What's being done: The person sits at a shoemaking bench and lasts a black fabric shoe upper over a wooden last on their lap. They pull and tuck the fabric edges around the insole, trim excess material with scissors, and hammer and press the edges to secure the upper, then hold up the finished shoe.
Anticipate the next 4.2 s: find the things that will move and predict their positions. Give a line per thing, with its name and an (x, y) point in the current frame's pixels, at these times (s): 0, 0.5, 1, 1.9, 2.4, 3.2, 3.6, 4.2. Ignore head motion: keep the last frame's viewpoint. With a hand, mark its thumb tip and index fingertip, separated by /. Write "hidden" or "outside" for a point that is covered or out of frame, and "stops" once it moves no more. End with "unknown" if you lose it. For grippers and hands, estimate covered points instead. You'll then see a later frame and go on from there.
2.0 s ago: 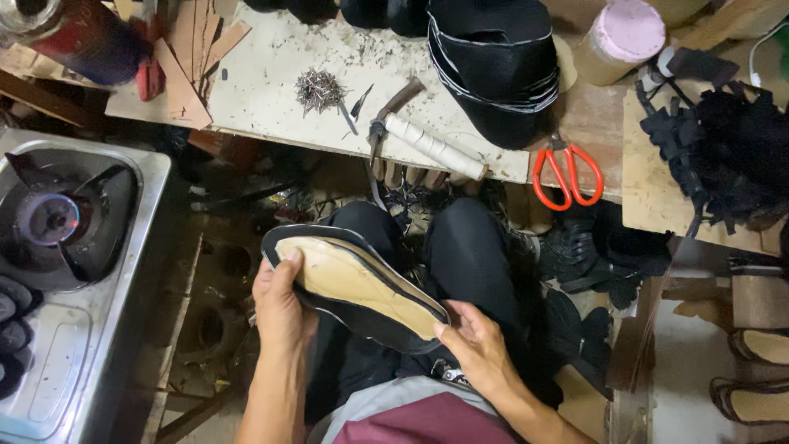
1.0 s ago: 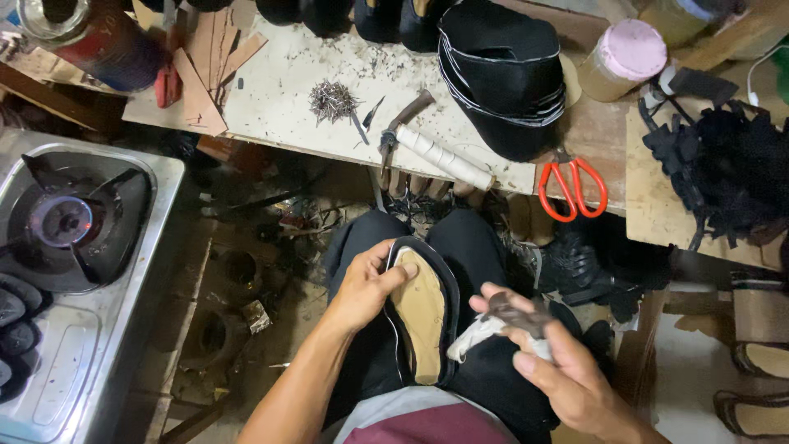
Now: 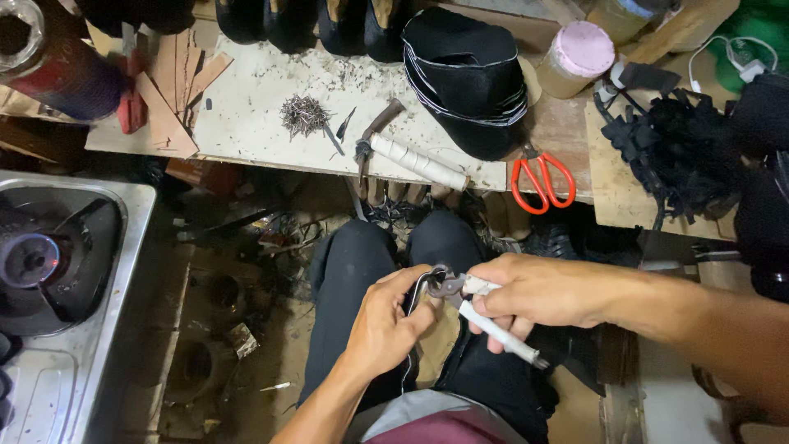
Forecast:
black fabric shoe on wooden last: (432, 331) (424, 328) (433, 337) (427, 336) (418, 324) (438, 269) (418, 273) (418, 329)
metal pincers with white-wrapped handles: (475, 301) (449, 296) (465, 308) (444, 312) (445, 315) (521, 377) stops
left hand: (431, 302)/(434, 272) (416, 294)/(425, 261) (417, 293)/(433, 270) (406, 310)/(413, 262) (402, 300)/(403, 256) (352, 253)/(378, 228) (373, 264)/(380, 245) (390, 313)/(390, 272)
right hand: (478, 311)/(469, 319) (457, 308)/(453, 295) (472, 325)/(483, 320) (435, 313)/(447, 313) (449, 333)/(457, 334) (481, 322)/(495, 272) (459, 320)/(475, 270) (480, 317)/(461, 298)

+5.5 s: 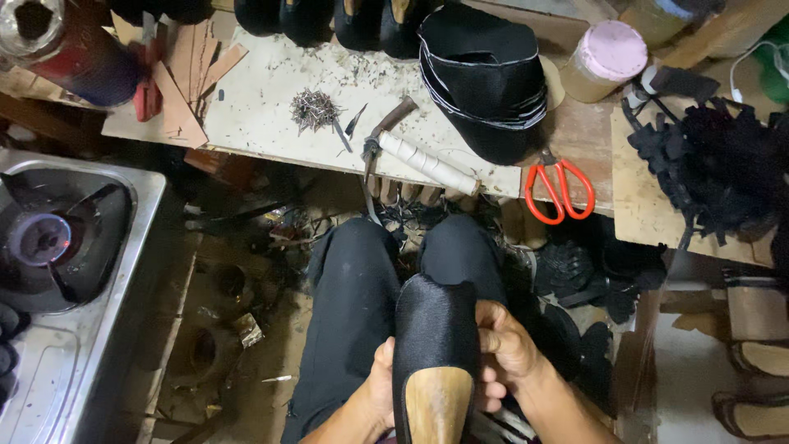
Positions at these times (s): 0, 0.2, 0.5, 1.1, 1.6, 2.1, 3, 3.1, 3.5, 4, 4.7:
black fabric shoe on wooden last: (436, 364) (430, 350) (421, 253) (411, 279) (395, 275) (405, 283) (392, 297) (394, 296) (408, 278) (397, 285) (396, 281)
metal pincers with white-wrapped handles: (503, 427) (488, 416) (475, 406) (495, 308) (473, 276) (505, 292) (532, 333) (544, 345) (457, 374) (383, 398) (373, 365)
left hand: (387, 338)/(473, 353) (379, 332)/(453, 326) (421, 299)/(408, 250) (449, 308)/(442, 278) (441, 298)/(434, 269) (445, 305)/(440, 283) (476, 296)/(473, 268) (480, 288)/(466, 267) (369, 305)/(354, 278) (351, 347)/(352, 316) (360, 322)/(361, 290)
right hand: (477, 336)/(468, 340) (479, 330)/(467, 318) (479, 421)/(488, 388) (490, 314)/(479, 306) (465, 277)/(466, 274) (485, 295)/(492, 300) (500, 317)/(494, 327) (505, 325)/(494, 326) (438, 364)/(428, 354) (401, 366)/(399, 341) (398, 346)/(410, 345)

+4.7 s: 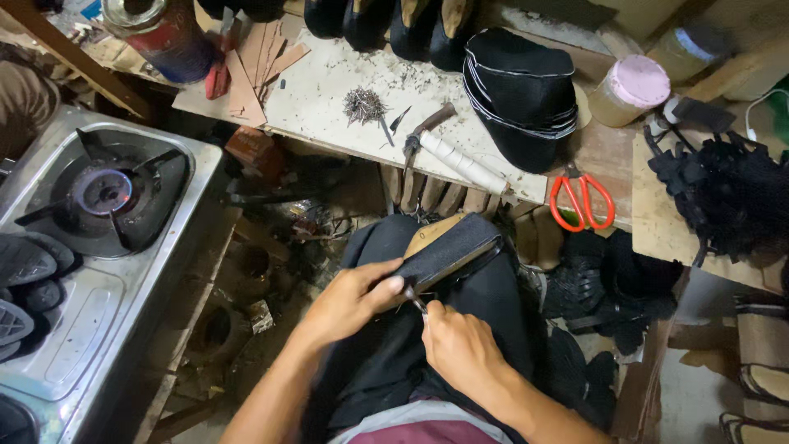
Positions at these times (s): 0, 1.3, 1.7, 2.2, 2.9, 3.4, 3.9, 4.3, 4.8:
black fabric shoe on wooden last: (434, 255) (429, 317) (472, 328) (472, 324) (479, 328) (488, 328) (480, 324) (483, 320) (489, 320)
metal pincers with white-wrapped handles: (422, 307) (494, 328) (514, 305) (501, 302) (512, 300) (533, 304) (533, 302) (524, 298) (530, 302)
left hand: (398, 288)/(399, 262) (420, 285)/(418, 250) (481, 305)/(470, 258) (481, 292)/(492, 256) (492, 294)/(494, 257) (506, 297)/(497, 260) (497, 289)/(495, 258) (499, 278)/(506, 257) (509, 280)/(520, 261)
right hand: (427, 320)/(437, 321) (493, 341)/(477, 320) (522, 324)/(501, 295) (533, 326)/(508, 277) (551, 324)/(520, 278) (554, 328)/(528, 290) (541, 317)/(521, 286) (550, 323)/(526, 275) (555, 323)/(540, 281)

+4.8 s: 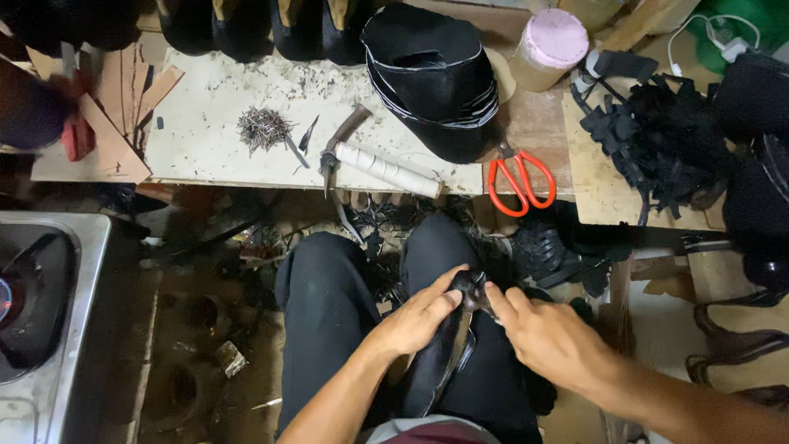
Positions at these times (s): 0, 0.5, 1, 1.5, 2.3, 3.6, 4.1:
black fabric shoe on wooden last: (446, 342) (451, 344) (451, 351) (446, 355) (445, 374) (431, 393) (422, 382)
metal pincers with white-wrapped handles: (486, 306) (492, 310) (494, 322) (484, 334) (499, 360) (459, 385) (470, 411)
left hand: (458, 295)/(467, 268) (461, 297)/(471, 271) (461, 303)/(467, 280) (452, 308)/(456, 287) (449, 333)/(452, 301) (425, 360)/(437, 326) (396, 343)/(411, 321)
right hand: (514, 324)/(492, 281) (508, 335)/(492, 288) (503, 343)/(493, 300) (492, 353)/(485, 305) (506, 377)/(493, 363) (462, 396)/(463, 363) (462, 419)/(461, 380)

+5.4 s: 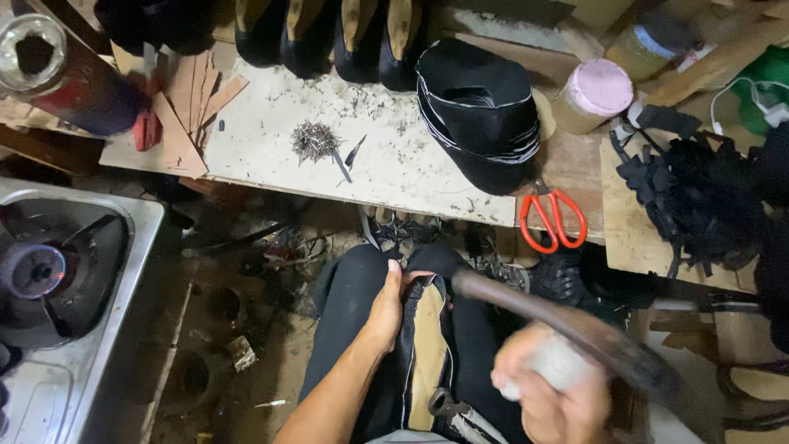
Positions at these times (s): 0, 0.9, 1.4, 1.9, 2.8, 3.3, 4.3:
black fabric shoe on wooden last: (427, 352) (425, 355) (425, 354) (424, 352) (413, 361) (440, 387) (444, 387)
metal pincers with white-wrapped handles: (466, 419) (466, 419) (466, 419) (466, 419) (466, 419) (507, 401) (499, 398)
hammer with white-wrapped handle: (561, 348) (458, 319) (499, 360) (497, 352) (430, 197) stops
left hand: (392, 263)/(437, 280) (387, 260)/(438, 275) (380, 258)/(438, 272) (379, 260)/(437, 271) (405, 316)/(405, 288) (442, 363)/(435, 322) (455, 391)/(439, 340)
right hand: (514, 371)/(506, 345) (462, 350)/(467, 326) (469, 389)/(471, 350) (460, 365)/(462, 339) (449, 358)/(462, 351) (500, 443)/(481, 403) (498, 412)/(491, 363)

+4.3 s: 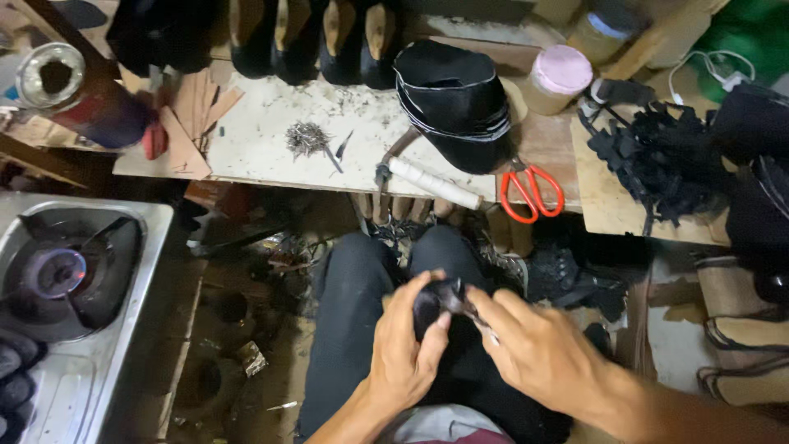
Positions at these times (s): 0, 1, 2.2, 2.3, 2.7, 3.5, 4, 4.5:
black fabric shoe on wooden last: (432, 316) (422, 324) (403, 333) (401, 331) (398, 334) (392, 338) (386, 336) (382, 338)
metal pincers with white-wrapped handles: (481, 322) (471, 339) (442, 357) (436, 360) (431, 365) (421, 382) (422, 391) (422, 414)
left hand: (442, 319)/(424, 275) (423, 329)/(413, 282) (394, 341)/(392, 299) (393, 341)/(390, 302) (387, 348)/(385, 311) (381, 369)/(380, 327) (376, 381)/(377, 337) (374, 389)/(374, 346)
right hand: (480, 334)/(471, 291) (487, 359)/(457, 316) (459, 377)/(433, 324) (448, 373)/(427, 321) (443, 385)/(423, 333) (433, 399)/(415, 350) (421, 411)/(408, 380) (424, 433)/(406, 431)

